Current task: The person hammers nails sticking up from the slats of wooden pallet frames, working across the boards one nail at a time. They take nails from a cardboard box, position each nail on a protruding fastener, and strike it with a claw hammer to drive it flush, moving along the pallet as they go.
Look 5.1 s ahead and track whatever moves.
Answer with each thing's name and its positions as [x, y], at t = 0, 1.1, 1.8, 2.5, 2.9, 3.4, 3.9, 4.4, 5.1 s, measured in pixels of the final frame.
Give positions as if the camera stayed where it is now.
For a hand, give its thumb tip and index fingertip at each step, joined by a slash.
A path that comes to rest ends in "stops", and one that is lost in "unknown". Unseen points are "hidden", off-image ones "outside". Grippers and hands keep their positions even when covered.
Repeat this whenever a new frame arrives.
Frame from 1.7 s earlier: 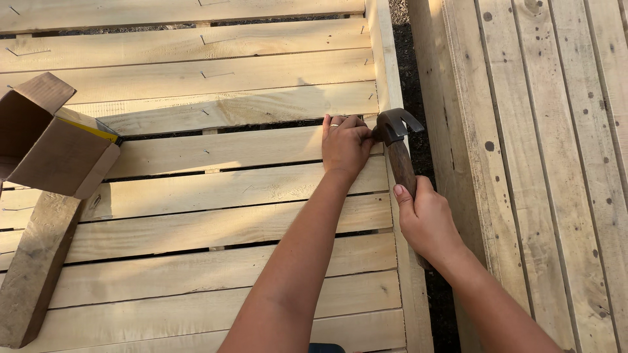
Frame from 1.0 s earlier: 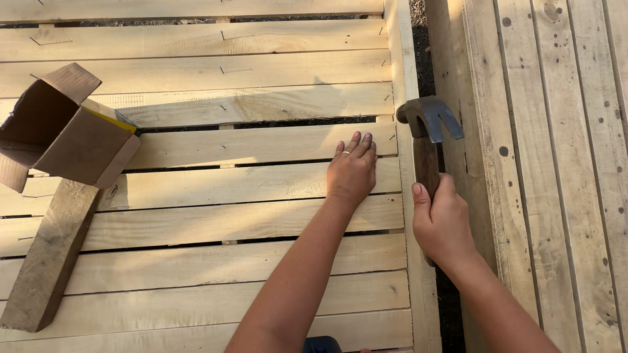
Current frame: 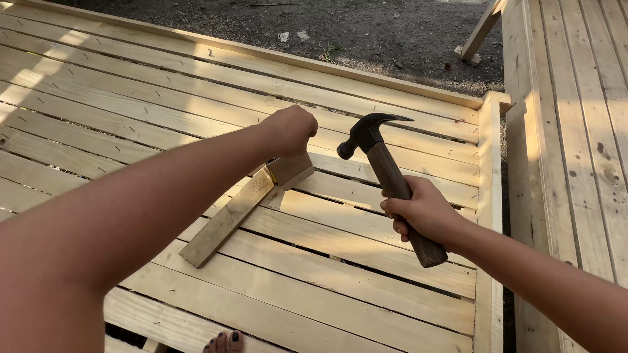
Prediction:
claw hammer with wooden handle: [390, 176] [375, 253] [370, 258] [381, 269] [381, 271] [381, 270] [368, 267] [371, 266] [383, 260]
left hand: [302, 142]/[308, 138] [294, 168]/[299, 162] [299, 154]/[299, 150] [354, 221]/[349, 219] [351, 226]/[347, 226] [351, 233]/[357, 221] [352, 235]/[363, 207] [332, 247]/[338, 229] [336, 243]/[343, 226]
right hand: [382, 206]/[385, 199] [351, 270]/[359, 266] [347, 272]/[354, 269] [360, 281]/[366, 278] [359, 284]/[365, 281] [358, 283]/[364, 279] [352, 285]/[363, 282] [352, 284]/[362, 286] [357, 278]/[365, 279]

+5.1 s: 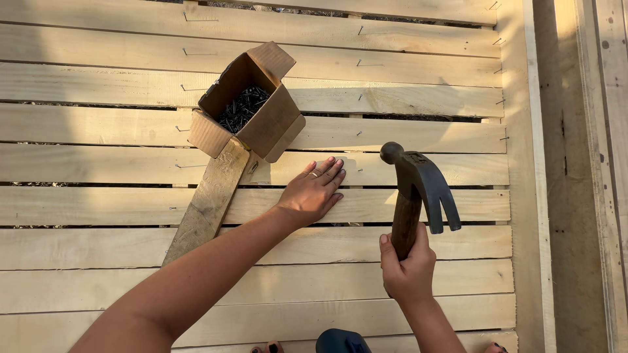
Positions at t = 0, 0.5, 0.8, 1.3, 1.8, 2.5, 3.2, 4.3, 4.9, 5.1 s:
claw hammer with wooden handle: [408, 206] [398, 183] [382, 188] [456, 186] [484, 186] [526, 212] [524, 212] [525, 210] [509, 209] [508, 208]
thin steel nail: hidden hidden hidden hidden [393, 164] [502, 164] [507, 167] stops
left hand: [341, 195]/[343, 171] [261, 115]/[260, 106] [258, 108]/[261, 106] [245, 98]/[255, 96] [361, 167]/[361, 155] [472, 165]/[467, 163] [476, 163]/[471, 163] [478, 167]/[475, 166] stops
right hand: [384, 235]/[392, 232] [373, 209]/[380, 210] [362, 211]/[369, 212] [438, 208]/[442, 209] [467, 208]/[467, 204] [505, 227]/[505, 223] [503, 227]/[503, 222] [503, 227]/[504, 221] [495, 229]/[500, 226] [492, 226]/[498, 223]

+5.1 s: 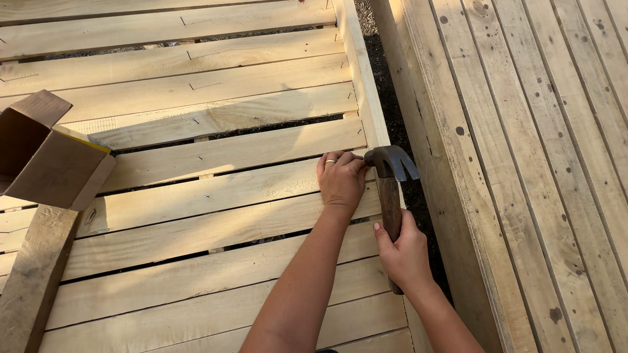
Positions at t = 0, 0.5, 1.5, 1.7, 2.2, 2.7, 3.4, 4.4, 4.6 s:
claw hammer with wooden handle: [390, 201] [387, 203] [373, 194] [294, 186] [202, 208] [223, 205] [224, 199] [281, 236] [280, 237]
left hand: [365, 166]/[363, 165] [364, 166]/[363, 162] [336, 184]/[334, 164] [238, 177]/[237, 157] [72, 197]/[22, 163] [100, 143]/[115, 129] [88, 126]/[90, 122] [225, 218]/[230, 206] [218, 225]/[231, 213]
right hand: [376, 223]/[386, 218] [372, 223]/[385, 220] [351, 213]/[361, 214] [278, 207]/[288, 208] [191, 240]/[203, 228] [220, 234]/[228, 225] [220, 228]/[225, 214] [263, 259]/[270, 256] [262, 260]/[270, 255]

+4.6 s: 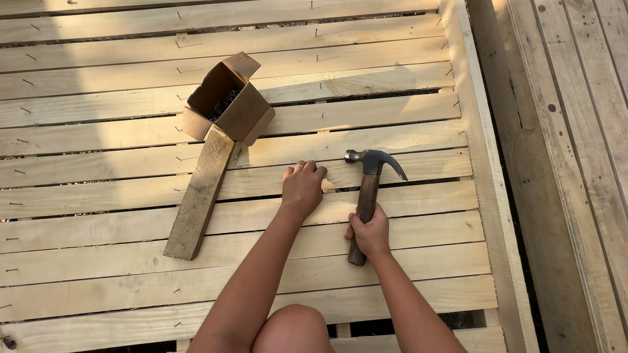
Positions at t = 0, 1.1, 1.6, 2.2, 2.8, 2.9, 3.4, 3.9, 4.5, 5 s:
claw hammer with wooden handle: [368, 196] [368, 195] [359, 201] [363, 205] [381, 200] [380, 201] [379, 203] [369, 206] [352, 196] [360, 186]
thin steel nail: [325, 175] [328, 174] [331, 176] [329, 191] [337, 180] [321, 166] [327, 173] [330, 174] stops
left hand: [313, 182]/[324, 173] [329, 172]/[328, 172] [329, 178]/[323, 154] [322, 190]/[318, 180] [331, 177]/[334, 174] [321, 169]/[324, 166] [326, 170]/[326, 173] [331, 176]/[331, 154] [332, 173]/[328, 144] [333, 171]/[326, 143]
right hand: [351, 214]/[358, 211] [351, 214]/[358, 211] [354, 229]/[363, 216] [352, 232]/[362, 222] [362, 219]/[370, 215] [362, 220]/[369, 216] [361, 220]/[367, 217] [357, 229]/[365, 222] [354, 227]/[363, 217] [354, 209]/[363, 205]

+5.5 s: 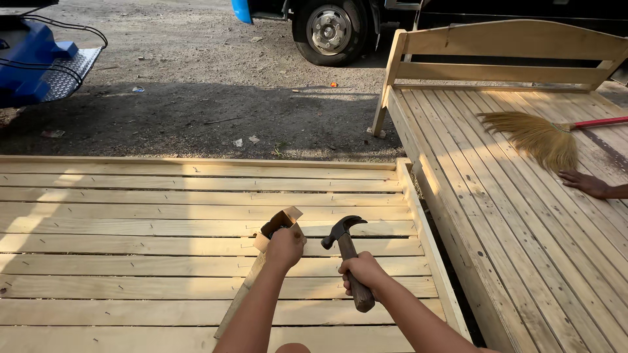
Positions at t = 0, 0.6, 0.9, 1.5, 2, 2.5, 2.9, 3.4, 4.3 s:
claw hammer with wooden handle: [348, 255] [343, 252] [343, 256] [357, 277] [411, 343] [464, 349] outside outside [456, 332]
open cardboard box of nails: [280, 227] [280, 227] [280, 234] [307, 276] stops
thin steel nail: hidden hidden hidden hidden hidden [422, 273] [430, 283] stops
left hand: [303, 240]/[299, 236] [296, 276]/[285, 251] [289, 262]/[279, 228] [307, 274]/[311, 266] [295, 269]/[298, 268] [417, 278]/[414, 278] [419, 289]/[418, 289] [424, 290]/[422, 291] [426, 292]/[424, 293]
right hand: [342, 267]/[346, 269] [337, 263]/[340, 265] [336, 266]/[339, 270] [354, 293]/[359, 296] outside outside outside outside [446, 342]/[455, 348]

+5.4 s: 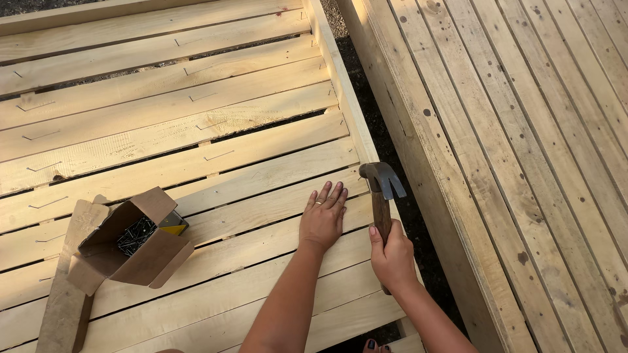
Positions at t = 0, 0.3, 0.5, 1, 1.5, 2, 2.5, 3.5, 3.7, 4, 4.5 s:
claw hammer with wooden handle: [382, 214] [379, 208] [370, 199] [247, 230] [254, 236] [257, 239] [283, 230] [304, 249] stops
thin steel nail: hidden hidden hidden hidden hidden hidden [202, 210] [245, 245] [245, 246] [245, 246] [247, 239]
left hand: [343, 209]/[346, 191] [344, 204]/[348, 187] [329, 195]/[333, 179] [166, 212]/[174, 204] [167, 206]/[168, 198] [163, 205]/[160, 188] [198, 210]/[194, 202] [242, 245]/[241, 250] [242, 247]/[241, 249] [243, 249]/[242, 248] [243, 249]/[245, 245]
right hand: [371, 225]/[378, 230] [368, 216]/[373, 228] [360, 208]/[364, 222] [241, 237]/[257, 250] [249, 246]/[263, 257] [254, 249]/[267, 260] [279, 238]/[286, 249] [300, 264]/[307, 266] stops

